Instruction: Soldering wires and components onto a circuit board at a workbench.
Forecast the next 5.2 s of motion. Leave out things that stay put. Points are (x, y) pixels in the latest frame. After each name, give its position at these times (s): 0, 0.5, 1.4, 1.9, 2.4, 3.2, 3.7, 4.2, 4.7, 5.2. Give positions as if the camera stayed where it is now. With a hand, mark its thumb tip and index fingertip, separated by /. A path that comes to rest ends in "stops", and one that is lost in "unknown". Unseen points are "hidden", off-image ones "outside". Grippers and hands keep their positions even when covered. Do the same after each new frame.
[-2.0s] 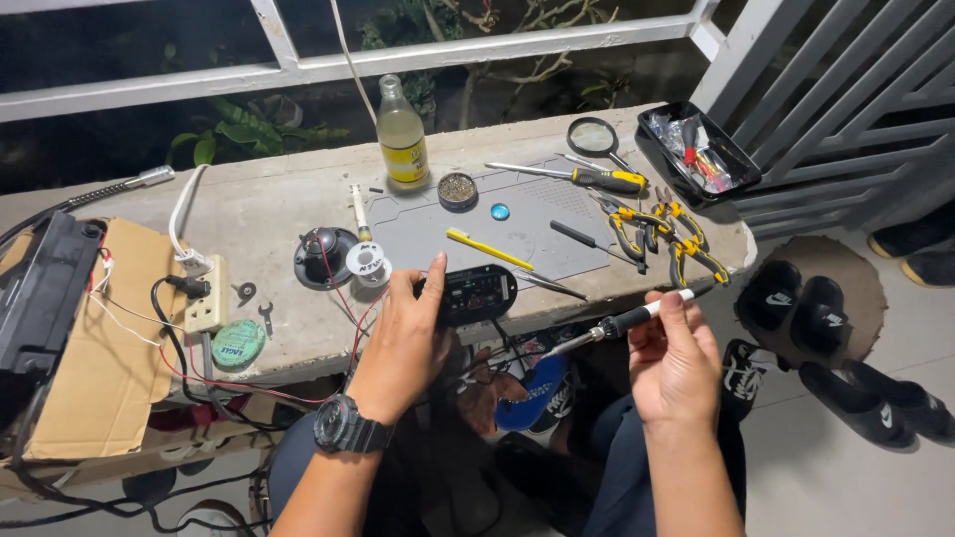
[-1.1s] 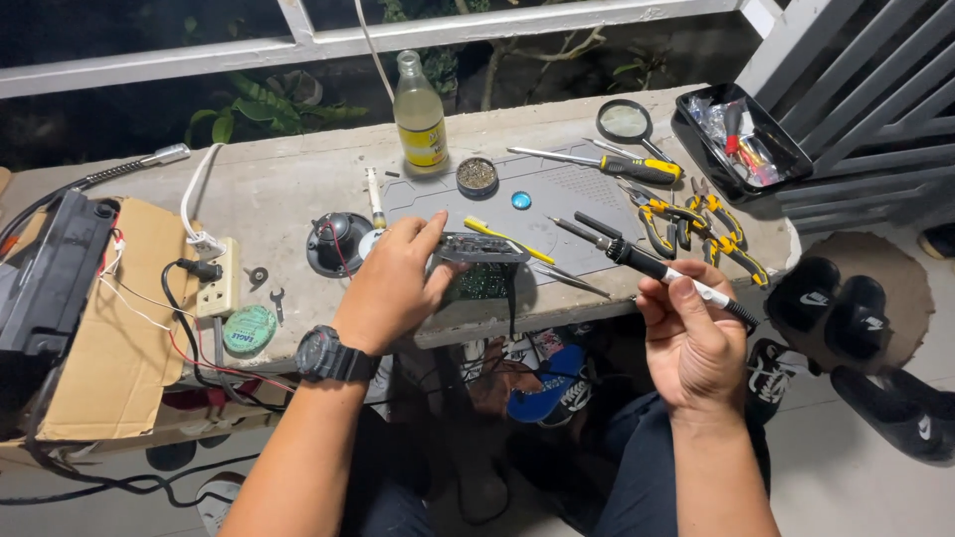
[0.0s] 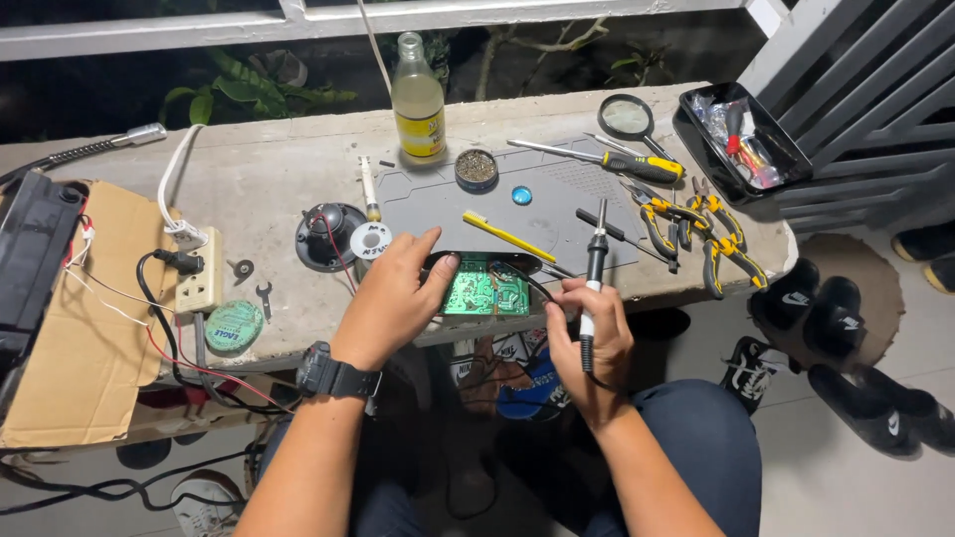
black and white soldering iron: (594, 277) (630, 252) (603, 214) (636, 234) (662, 238) (656, 234) (614, 258) (587, 288) (522, 333) (589, 313)
green circuit board with black panel: (483, 286) (484, 292) (493, 257) (493, 255) (495, 266) (496, 305) (498, 314) (499, 312) (494, 304) (479, 300)
black power cord: (534, 285) (520, 262) (546, 219) (558, 253) (558, 253) (558, 253) (558, 253) (524, 311) (521, 318) (518, 324)
left hand: (451, 256)/(438, 229) (448, 267)/(440, 231) (461, 245)/(481, 225) (459, 226)/(482, 216) (466, 246)/(478, 226) (464, 283)/(479, 275) (469, 299)/(483, 291) (471, 297)/(481, 292) (462, 299)/(478, 286) (314, 305)/(323, 284)
right hand: (550, 301)/(565, 298) (566, 278)/(605, 274) (563, 241)/(577, 224) (606, 268)/(612, 257) (631, 267)/(632, 262) (612, 262)/(626, 261) (572, 288)/(582, 287) (542, 316)/(558, 313) (472, 364)/(491, 370) (604, 350)/(609, 304)

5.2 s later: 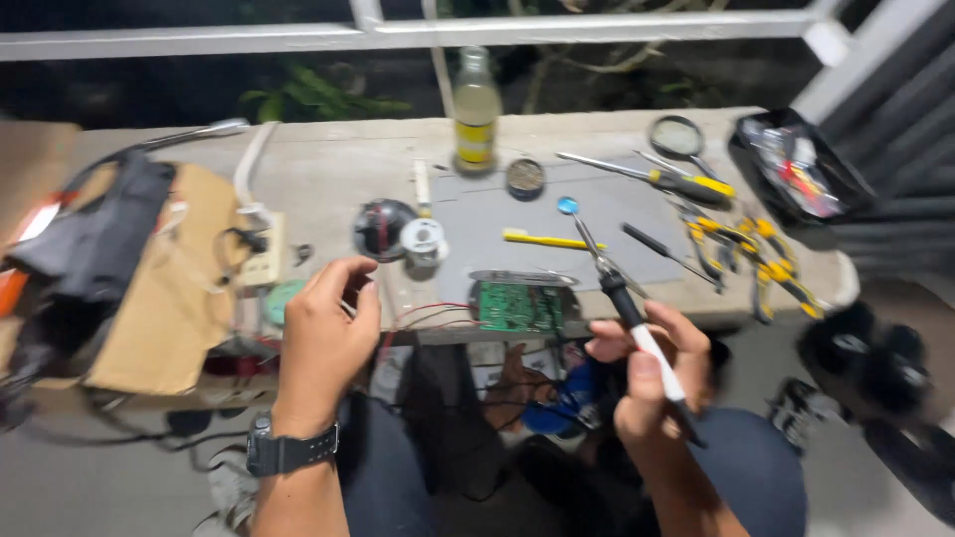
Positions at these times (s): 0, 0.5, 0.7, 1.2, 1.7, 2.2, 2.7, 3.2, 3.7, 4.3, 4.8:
black and white soldering iron: (631, 318) (592, 337) (602, 333) (683, 323) (672, 359) (700, 340) (602, 298) (730, 305) (663, 316) (667, 301) (675, 296)
green circuit board with black panel: (519, 303) (519, 303) (519, 303) (519, 303) (536, 302) (532, 299) (529, 295) (524, 303) (531, 301) (527, 289) (523, 282)
left hand: (366, 289)/(375, 270) (384, 297)/(392, 286) (402, 288)/(424, 274) (503, 292)/(512, 286) (534, 298)/(537, 297) (549, 303)/(550, 304) (545, 300)/(547, 302) (472, 278)/(496, 272) (522, 276)/(517, 250) (525, 251)/(505, 225) (525, 242)/(512, 215)
right hand: (645, 355)/(652, 312) (587, 346)/(601, 324) (600, 345)/(613, 321) (680, 325)/(685, 309) (674, 362)/(674, 347) (692, 367)/(698, 345) (554, 323)/(574, 309) (743, 308)/(732, 290) (670, 313)/(667, 303) (667, 295)/(666, 288) (676, 290)/(671, 285)

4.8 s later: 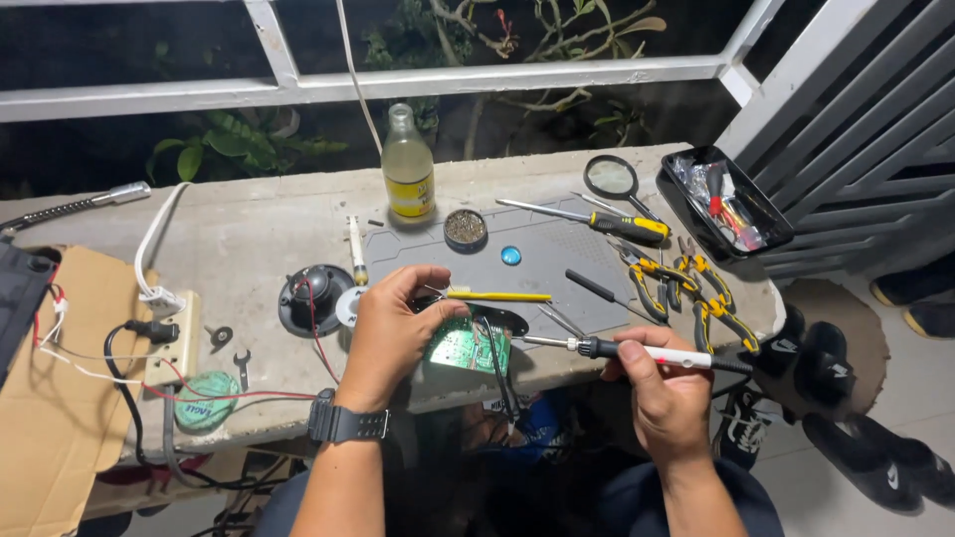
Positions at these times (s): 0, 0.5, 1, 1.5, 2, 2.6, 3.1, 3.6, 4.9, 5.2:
black and white soldering iron: (624, 351) (615, 343) (608, 343) (604, 341) (603, 342) (612, 343) (618, 355) (612, 351) (617, 349) (690, 320)
right hand: (624, 345)/(618, 338) (614, 338)/(609, 332) (609, 338)/(605, 332) (606, 336)/(603, 329) (606, 337)/(602, 331) (611, 339)/(609, 329) (619, 349)/(614, 341) (610, 347)/(606, 339) (617, 344)/(610, 336) (700, 313)/(695, 310)

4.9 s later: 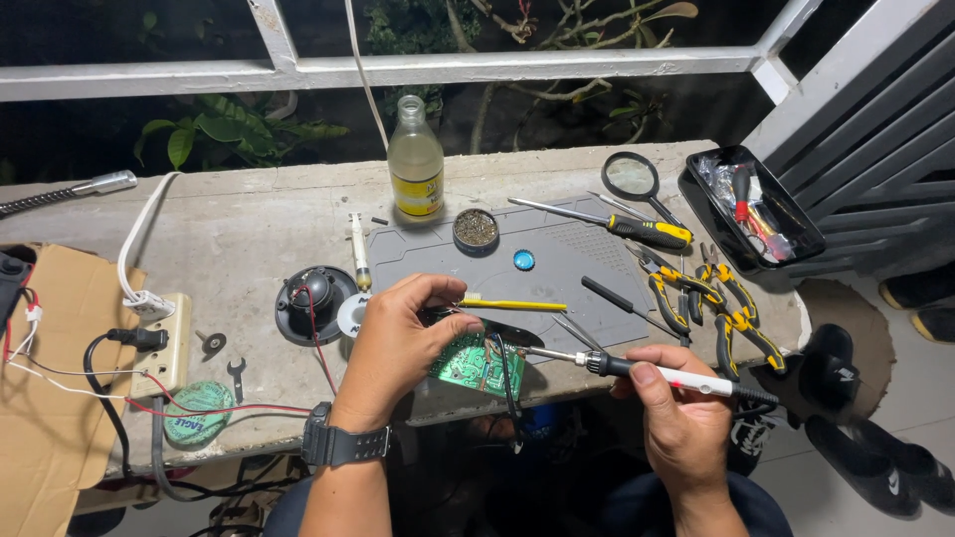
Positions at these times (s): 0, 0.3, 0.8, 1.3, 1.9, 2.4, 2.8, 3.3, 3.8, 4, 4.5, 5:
black and white soldering iron: (639, 370) (721, 345) (696, 253) (616, 242) (596, 242) (632, 371) (623, 372) (620, 373) (620, 373) (621, 377) (627, 382) (634, 385)
right hand: (639, 366)/(631, 354) (734, 338)/(726, 333) (679, 253)/(692, 243) (601, 244)/(605, 236) (581, 241)/(581, 229) (628, 370)/(632, 359) (614, 373)/(620, 359) (610, 374)/(619, 359) (611, 376)/(618, 361) (610, 378)/(619, 363) (616, 385)/(622, 368) (623, 384)/(630, 369)

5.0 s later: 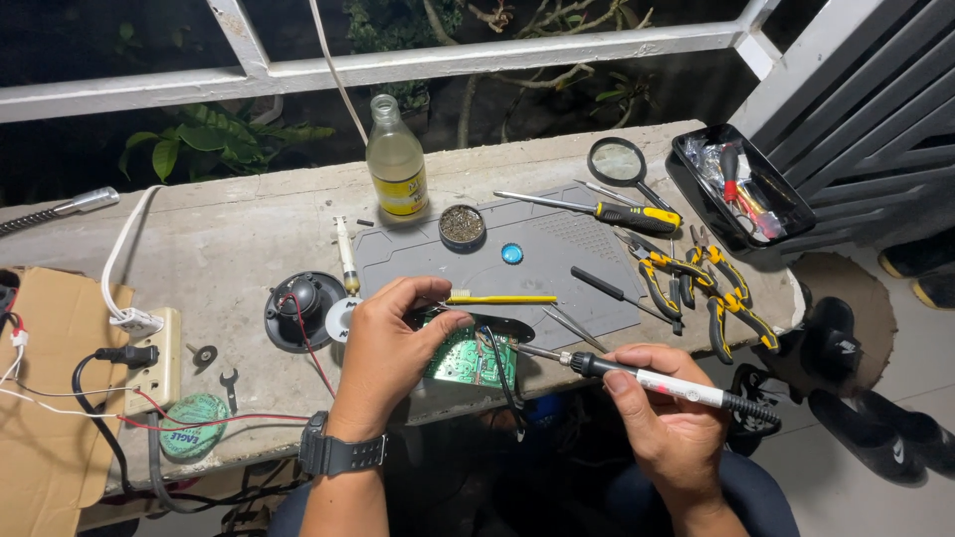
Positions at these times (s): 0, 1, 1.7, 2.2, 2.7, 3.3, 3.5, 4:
black and white soldering iron: (624, 373) (645, 312) (557, 304) (559, 292) stops
green circuit board with black panel: (475, 354) (480, 347) (488, 339) (502, 339) stops
thin red and black wire: (269, 416) (269, 416) (269, 416) (322, 422) stops
left hand: (469, 317)/(453, 290) (472, 311)/(462, 286) (467, 313)/(458, 295) (482, 317)/(494, 294) (482, 327)/(499, 304) (490, 321)/(498, 317) (510, 314)/(506, 312) (495, 325)/(495, 327)
right hand: (612, 373)/(619, 358) (615, 336)/(622, 306) (523, 315)/(530, 297) (524, 305)/(531, 290) stops

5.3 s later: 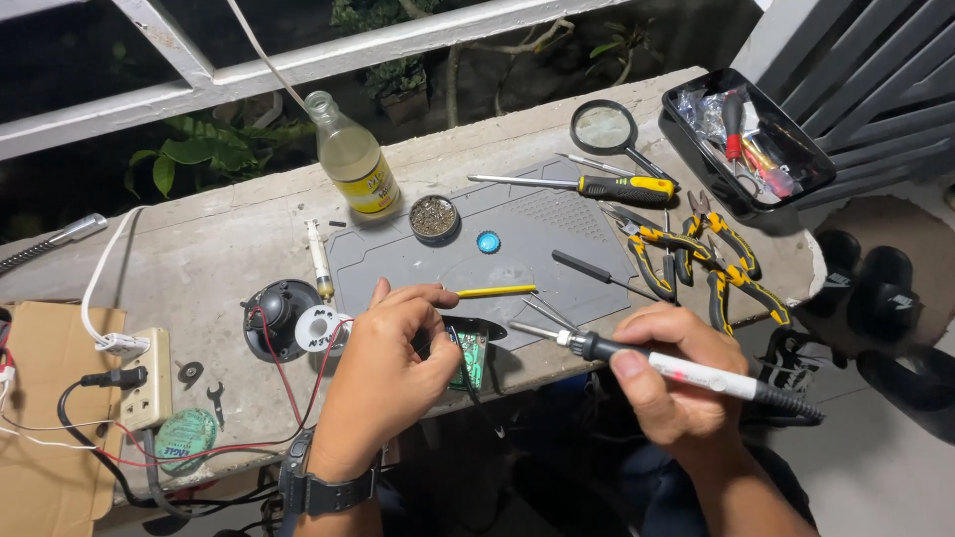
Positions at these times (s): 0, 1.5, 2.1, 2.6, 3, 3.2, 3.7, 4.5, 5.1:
black and white soldering iron: (631, 355) (586, 366) (569, 367) (569, 369) (570, 369) (568, 370) (566, 371) (643, 355) (533, 314)
green circuit board with black panel: (463, 352) (456, 351) (456, 351) (458, 353) (458, 354) (458, 354) (456, 356) (450, 361) (438, 353)
thin red and black wire: (298, 430) (274, 432) (273, 432) (276, 433) (278, 433) (277, 434) (274, 435) (274, 434) (254, 479)
left hand: (439, 340)/(426, 358) (435, 339)/(429, 354) (436, 342)/(427, 356) (437, 342)/(428, 355) (438, 341)/(434, 353) (437, 343)/(434, 354) (437, 341)/(428, 356) (430, 338)/(420, 351) (442, 416)/(439, 421)
right hand: (621, 353)/(622, 341) (574, 368)/(578, 350) (557, 370)/(562, 354) (556, 375)/(562, 358) (555, 374)/(561, 357) (557, 373)/(561, 358) (554, 376)/(560, 360) (615, 361)/(620, 321) (486, 336)/(492, 320)

